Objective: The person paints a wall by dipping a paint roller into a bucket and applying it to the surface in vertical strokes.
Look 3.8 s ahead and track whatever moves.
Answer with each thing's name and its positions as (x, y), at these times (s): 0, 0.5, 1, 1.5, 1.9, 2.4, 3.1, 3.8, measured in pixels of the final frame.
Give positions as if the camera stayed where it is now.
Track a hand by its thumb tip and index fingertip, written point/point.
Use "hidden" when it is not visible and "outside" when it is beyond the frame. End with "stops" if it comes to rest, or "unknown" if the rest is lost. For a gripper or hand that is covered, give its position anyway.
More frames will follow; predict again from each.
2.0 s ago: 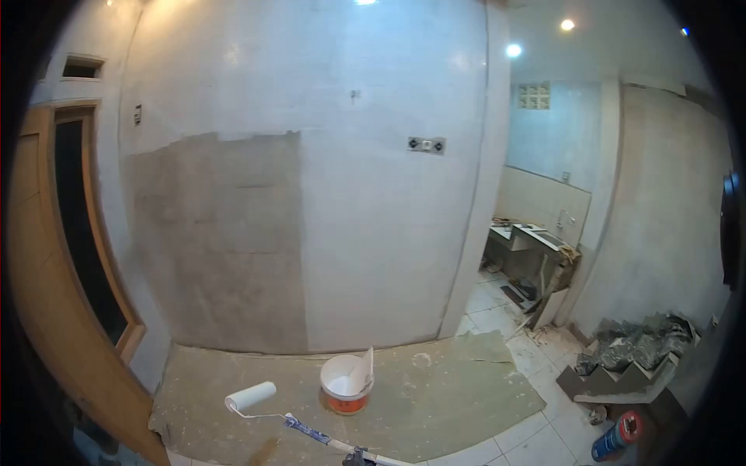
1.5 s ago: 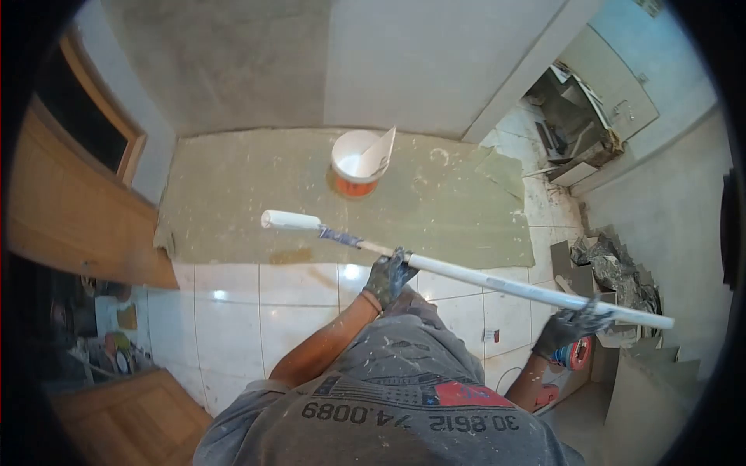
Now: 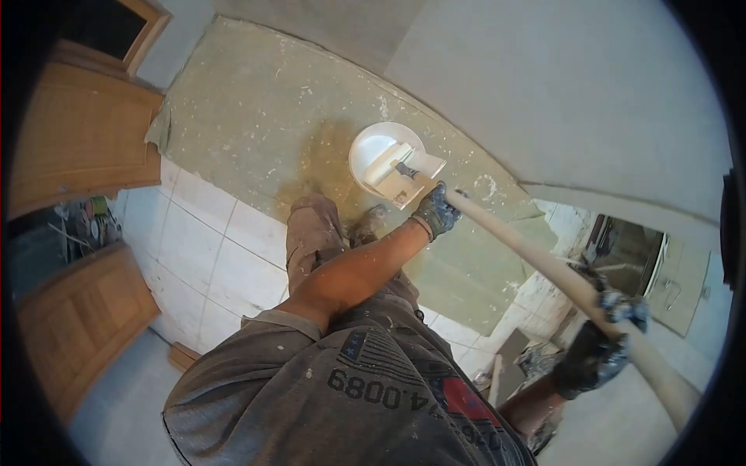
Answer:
paint roller on long white pole: (452, 198) (406, 158) (436, 163) (417, 167) (468, 179) (431, 172) (438, 166) (435, 164)
left hand: (440, 180)/(449, 185) (403, 154)/(410, 155) (439, 160)/(452, 167) (420, 157)/(428, 164) (472, 169)/(483, 180) (434, 159)/(442, 167) stops
right hand: (629, 344)/(639, 297) (516, 195)/(520, 179) (651, 217)/(645, 184) (558, 203)/(559, 188) (703, 267)/(697, 226) (604, 205)/(601, 191) (614, 200)/(608, 190) (590, 200)/(589, 191)

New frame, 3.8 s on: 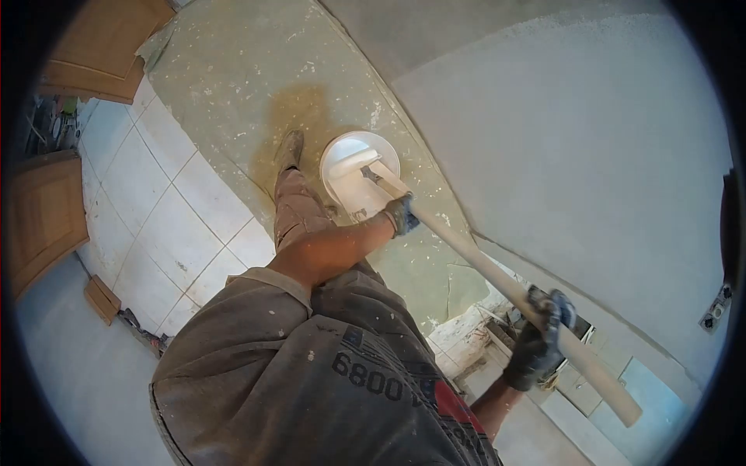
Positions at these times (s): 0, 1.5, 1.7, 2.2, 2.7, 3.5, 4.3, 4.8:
paint roller on long white pole: (415, 209) (434, 219) (417, 208) (425, 214) (451, 250) (400, 323) (321, 99) (312, 87)
left hand: (412, 191)/(416, 201) (428, 202)/(430, 212) (415, 192)/(418, 202) (420, 198)/(425, 203) (434, 227)/(437, 236) (413, 322)/(399, 330) (322, 99)/(317, 112) (316, 85)/(312, 98)
right hand: (553, 311)/(554, 303) (593, 322)/(596, 316) (567, 308)/(573, 296) (580, 326)/(575, 310) (591, 381)/(594, 364) (430, 434)/(440, 433) (190, 194)/(192, 216) (173, 179)/(177, 196)

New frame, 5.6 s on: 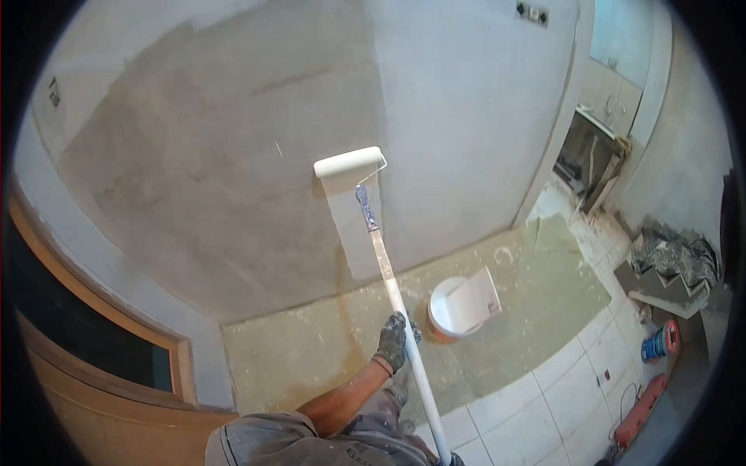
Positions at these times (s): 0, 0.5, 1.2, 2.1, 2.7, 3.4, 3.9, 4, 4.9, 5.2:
paint roller on long white pole: (399, 309) (391, 226) (354, 279) (342, 350) (341, 333) (317, 355) (296, 330) (288, 309) (256, 305) (275, 354)
left hand: (399, 314)/(406, 314) (388, 230)/(398, 229) (350, 274)/(363, 276) (336, 342)/(347, 349) (339, 329)/(344, 335) (317, 354)/(320, 357) (284, 339)/(287, 337) (272, 317)/(276, 315) (244, 313)/(250, 310) (270, 359)/(274, 358)
right hand: (437, 461)/(450, 452) (435, 419)/(443, 415) (404, 444)/(412, 438) outside (338, 411)/(351, 417) outside (329, 458)/(341, 456) (322, 445)/(334, 443) (301, 445)/(308, 448) outside

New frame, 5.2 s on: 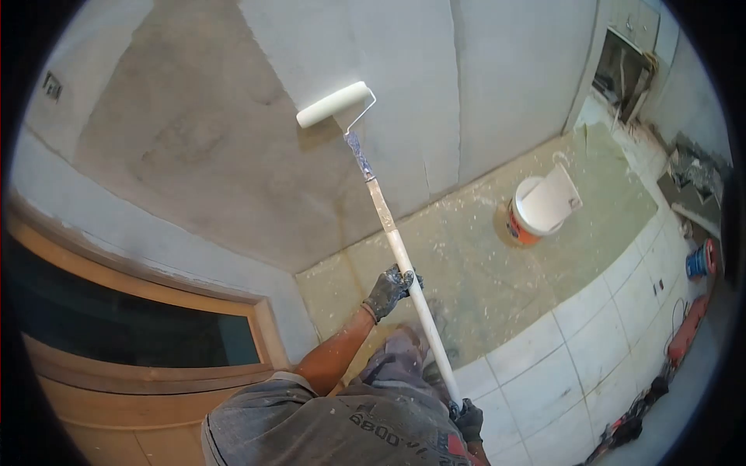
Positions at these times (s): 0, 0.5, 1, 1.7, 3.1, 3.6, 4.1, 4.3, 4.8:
paint roller on long white pole: (407, 270) (407, 289) (402, 269) (398, 290) (339, 180) (307, 139) (381, 262) (391, 289) (394, 288)
left hand: (411, 273)/(412, 272) (409, 287)/(414, 290) (400, 269)/(406, 274) (401, 291)/(405, 294) (322, 192)/(330, 188) (291, 150)/(303, 143) (378, 273)/(385, 267) (390, 291)/(396, 289) (397, 289)/(402, 293)
right hand: (450, 405)/(460, 408) (439, 411)/(450, 414) (413, 363)/(423, 370) (428, 409)/(439, 414) (404, 350)/(416, 350) (396, 333)/(406, 331) (423, 397)/(434, 401) (426, 412)/(438, 413) (412, 401)/(423, 406)

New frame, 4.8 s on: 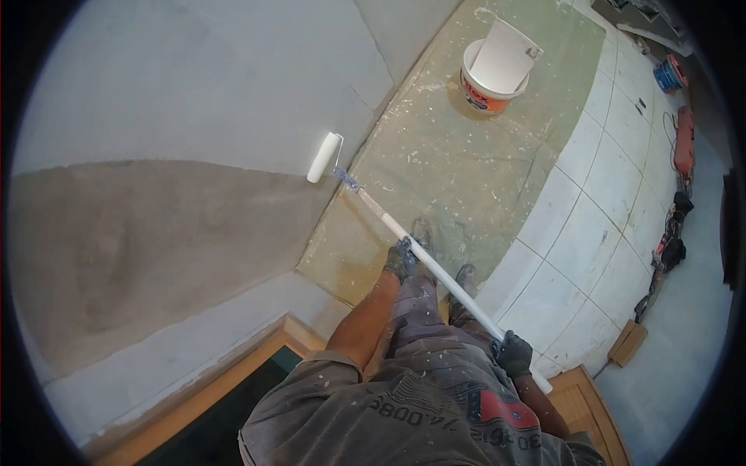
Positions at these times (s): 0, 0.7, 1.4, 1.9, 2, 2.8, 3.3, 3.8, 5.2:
paint roller on long white pole: (407, 239) (404, 207) (433, 209) (341, 116) (301, 72) (317, 14) (420, 101) (463, 172) (434, 127)
left hand: (409, 236)/(416, 236) (405, 207)/(409, 209) (450, 207)/(448, 206) (385, 123)/(363, 102) (316, 51)/(301, 38) outside (445, 90)/(436, 83) (474, 165)/(473, 164) (429, 141)/(435, 143)
right hand: (495, 342)/(507, 340) (476, 289)/(491, 292) (537, 291)/(543, 287) (496, 254)/(496, 251) (486, 238)/(488, 235) (509, 219)/(509, 215) (541, 233)/(543, 230) (562, 271)/(569, 268) (519, 174)/(534, 179)

